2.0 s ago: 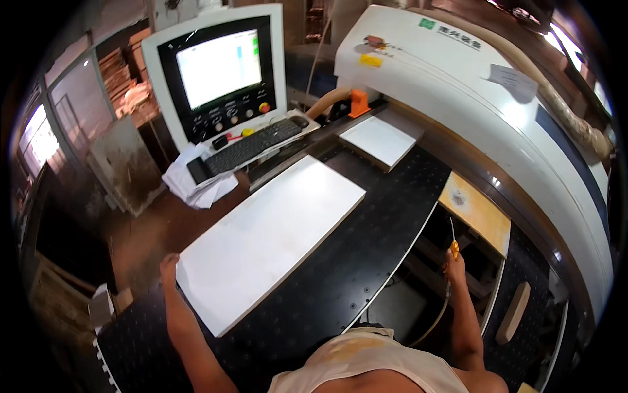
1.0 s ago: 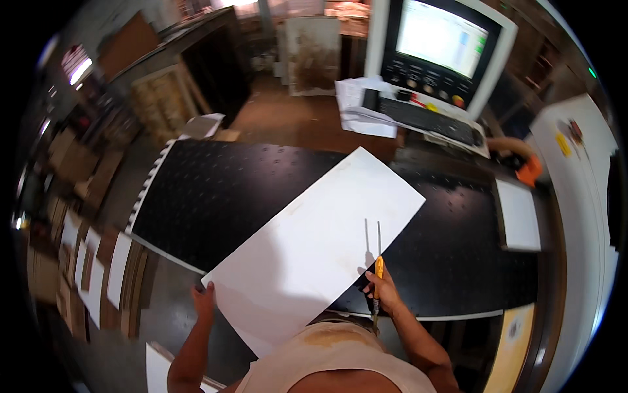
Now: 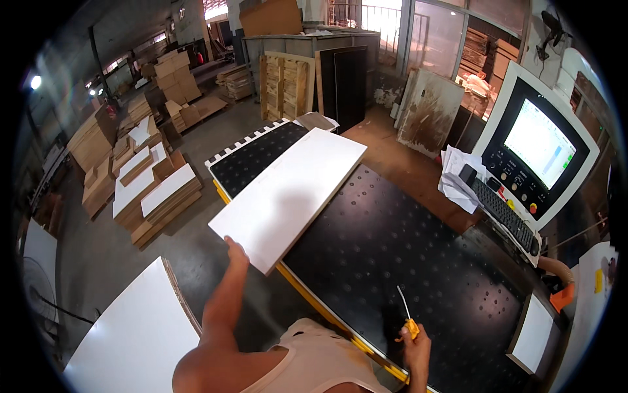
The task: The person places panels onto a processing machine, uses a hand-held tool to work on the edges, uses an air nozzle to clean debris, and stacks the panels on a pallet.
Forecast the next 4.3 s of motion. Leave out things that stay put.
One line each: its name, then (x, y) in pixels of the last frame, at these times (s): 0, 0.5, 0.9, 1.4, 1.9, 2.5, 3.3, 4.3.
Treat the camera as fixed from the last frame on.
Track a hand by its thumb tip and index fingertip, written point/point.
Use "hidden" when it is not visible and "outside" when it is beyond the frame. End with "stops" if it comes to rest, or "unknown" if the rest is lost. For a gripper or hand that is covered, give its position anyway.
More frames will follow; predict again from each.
stack of long white panels: (291, 195) (261, 169) stops
stack of long white panels: (531, 332) (531, 332) (531, 332) (531, 332) (531, 332) (502, 313) (484, 276) (478, 265)
yellow air blow gun: (412, 328) outside outside outside outside outside outside (421, 312)
left hand: (225, 235)/(237, 244) (206, 201)/(219, 206) (227, 184)/(229, 191) (345, 230)/(347, 213) (443, 286)/(443, 270) (393, 240)/(389, 231) (400, 262)/(394, 251) (421, 224)/(423, 222)
right hand: (404, 329)/(408, 331) (455, 388)/outside outside outside outside outside (450, 384)/(454, 385) (413, 302)/(414, 302)

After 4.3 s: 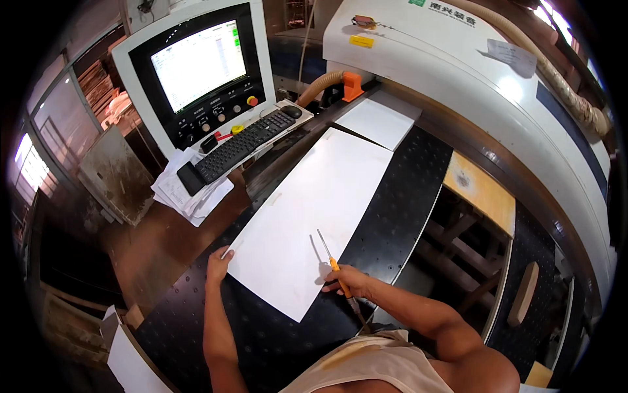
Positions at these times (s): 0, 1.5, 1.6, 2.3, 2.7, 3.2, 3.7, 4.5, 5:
stack of long white panels: (309, 216) (350, 258) (351, 261) (308, 364) (270, 365) (269, 384) (234, 382) (212, 367) (212, 367)
yellow air blow gun: (336, 267) (372, 172) (374, 171) (310, 236) (310, 266) (279, 304) (279, 308) (448, 229) (516, 250)
left hand: (232, 252)/(229, 247) (320, 372)/(327, 361) (320, 371)/(327, 364) outside outside outside outside (318, 310)/(292, 306) (377, 340)/(382, 315)
right hand: (326, 278)/(323, 273) (365, 171)/(362, 178) (365, 173)/(362, 180) (307, 242)/(307, 245) (305, 275)/(304, 275) (269, 311)/(271, 315) (283, 316)/(271, 305) (445, 229)/(455, 234) (513, 248)/(522, 255)

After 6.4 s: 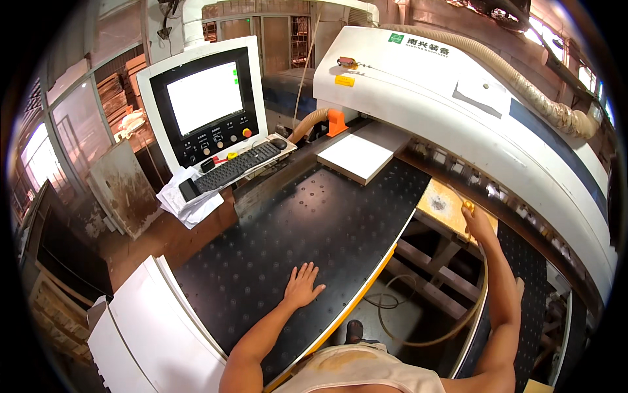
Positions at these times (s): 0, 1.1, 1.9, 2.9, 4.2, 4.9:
yellow air blow gun: (468, 207) (464, 240) (402, 242) (448, 208) (377, 282) (385, 272)
left hand: (322, 286)/(314, 267) (316, 281)/(301, 264) (372, 295)/(376, 296) (352, 323)/(346, 324) (418, 359)/(428, 335) (216, 169)/(207, 164)
right hand: (461, 209)/(467, 218) (457, 227)/(469, 244) (410, 247)/(419, 238) (437, 208)/(439, 201) (381, 277)/(380, 270) (380, 287)/(380, 291)

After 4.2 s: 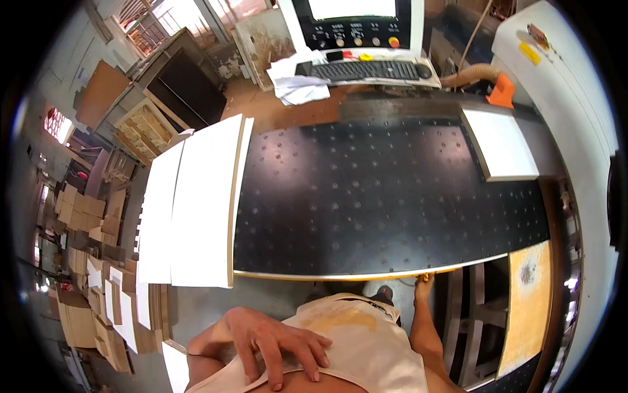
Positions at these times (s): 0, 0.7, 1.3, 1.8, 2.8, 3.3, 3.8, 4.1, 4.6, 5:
small black case: (334, 56) (331, 48) (341, 68) (349, 196) (343, 161) (338, 52) stops
left hand: (254, 380)/(285, 384) (342, 61)/(335, 53) (346, 72)/(346, 62) (348, 183)/(362, 176) (348, 149)/(350, 146) (345, 54)/(336, 54) (325, 53)/(318, 54) (223, 179)/(218, 173) (158, 281)/(161, 284) (185, 278)/(197, 266)
right hand: (430, 278)/(437, 271) (410, 288)/(408, 291) (469, 263)/(470, 262) (357, 201)/(360, 183) (376, 240)/(381, 231) (365, 257)/(367, 251) (364, 254)/(368, 246) (368, 243)/(371, 235) (376, 222)/(383, 219) (337, 211)/(345, 204)

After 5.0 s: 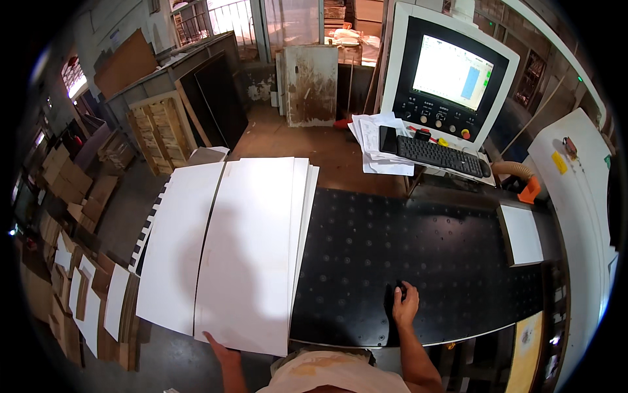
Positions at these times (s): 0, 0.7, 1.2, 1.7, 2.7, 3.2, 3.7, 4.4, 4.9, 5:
stack of long white panels: (177, 246) (177, 246) (177, 246) (174, 255) (158, 296) (128, 300) (126, 314) (139, 298) (132, 310) (131, 311)
stack of long white panels: (252, 253) (258, 257) (270, 253) (271, 249) (179, 198) stops
left hand: (201, 334)/(215, 320) (237, 327)/(249, 327) (172, 342)/(192, 336) (151, 308)/(161, 301) (125, 336)/(135, 337) (100, 333)/(110, 340) (103, 340)/(110, 349) (121, 348)/(130, 353) (119, 346)/(126, 344) (122, 347)/(128, 345)
right hand: (399, 289)/(405, 283) (323, 277)/(334, 260) (310, 284)/(323, 260) (315, 284)/(328, 259) (160, 221)/(171, 228) (127, 233)/(140, 233) (124, 262)/(131, 263) (138, 257)/(144, 255) (133, 267)/(139, 273) (134, 266)/(140, 273)

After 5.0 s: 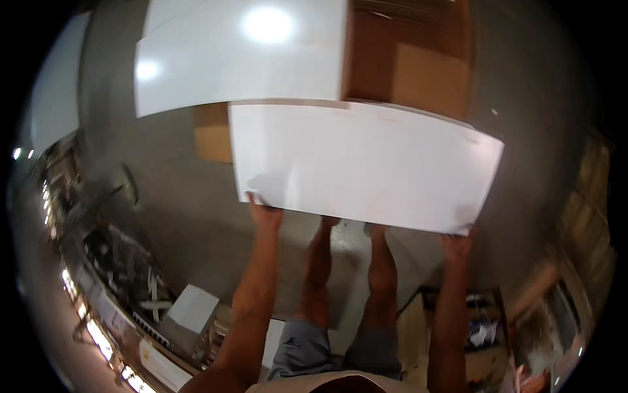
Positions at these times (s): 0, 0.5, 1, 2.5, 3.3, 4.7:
stack of long white panels: (363, 165) (369, 165) (372, 168) hidden outside outside
left hand: (252, 194)/(269, 185) (242, 147)/(241, 148) (245, 143)/(244, 147) outside outside outside
right hand: (479, 227)/(461, 220) (477, 200)/(472, 201) (477, 197)/(471, 199) outside outside outside

